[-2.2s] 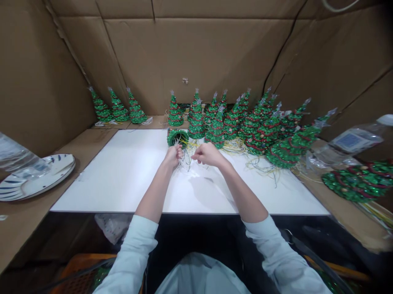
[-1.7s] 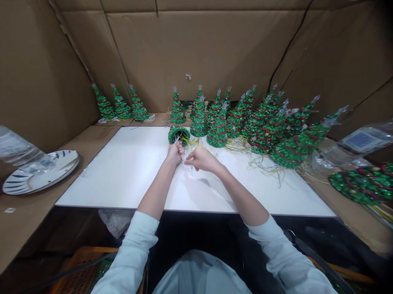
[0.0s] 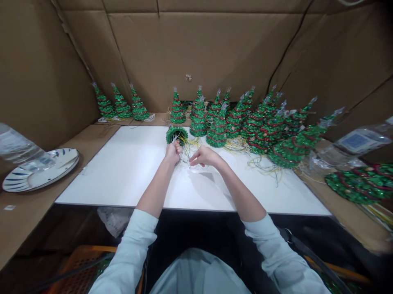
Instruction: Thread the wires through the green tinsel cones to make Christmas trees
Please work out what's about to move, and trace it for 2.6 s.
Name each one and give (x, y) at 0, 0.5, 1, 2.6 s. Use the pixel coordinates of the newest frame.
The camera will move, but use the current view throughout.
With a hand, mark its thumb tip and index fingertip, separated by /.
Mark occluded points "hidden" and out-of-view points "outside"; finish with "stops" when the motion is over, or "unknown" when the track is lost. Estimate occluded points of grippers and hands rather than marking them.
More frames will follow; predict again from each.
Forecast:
right hand: (191, 165)/(190, 163) (187, 158)/(190, 158) (196, 167)/(198, 168) (188, 160)/(189, 160)

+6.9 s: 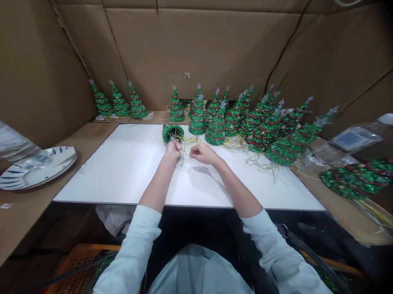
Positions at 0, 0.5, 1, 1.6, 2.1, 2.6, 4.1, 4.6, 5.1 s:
left hand: (179, 141)/(175, 140) (180, 143)/(176, 139) (178, 141)/(174, 140) (170, 138)/(172, 141) unknown
right hand: (192, 156)/(191, 159) (193, 155)/(192, 158) (193, 153)/(193, 156) (193, 151)/(190, 152) (193, 153)/(189, 154) (196, 155)/(192, 155) (191, 152)/(188, 150) stops

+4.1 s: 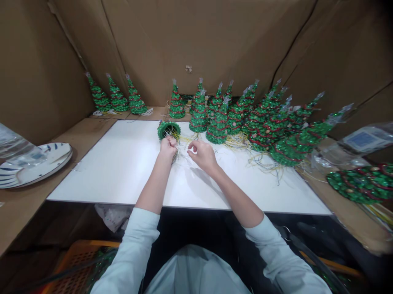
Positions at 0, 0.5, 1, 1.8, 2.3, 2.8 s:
right hand: (191, 151)/(188, 149) (189, 150)/(186, 149) (188, 151)/(186, 151) (189, 156)/(189, 155) stops

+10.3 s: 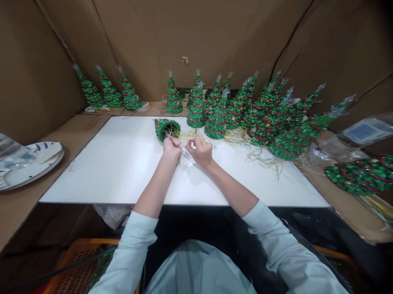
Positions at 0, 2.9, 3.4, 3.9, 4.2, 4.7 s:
left hand: (173, 137)/(168, 140) (169, 135)/(164, 138) (166, 133)/(162, 136) (171, 134)/(169, 138) (174, 135)/(170, 136) unknown
right hand: (189, 142)/(189, 144) (179, 150)/(181, 149) (190, 141)/(190, 147) (183, 145)/(182, 147) (187, 141)/(185, 144) (199, 133)/(199, 138)

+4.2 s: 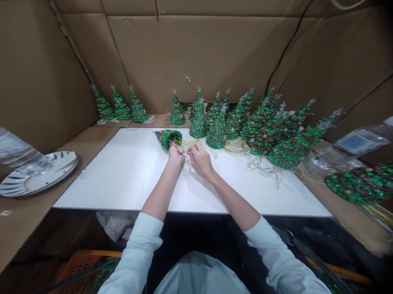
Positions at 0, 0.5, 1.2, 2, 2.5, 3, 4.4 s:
right hand: (189, 151)/(188, 153) (200, 144)/(200, 148) (186, 154)/(185, 155) (201, 149)/(198, 150) (195, 153)/(192, 153) (188, 153)/(188, 153) (208, 142)/(206, 149)

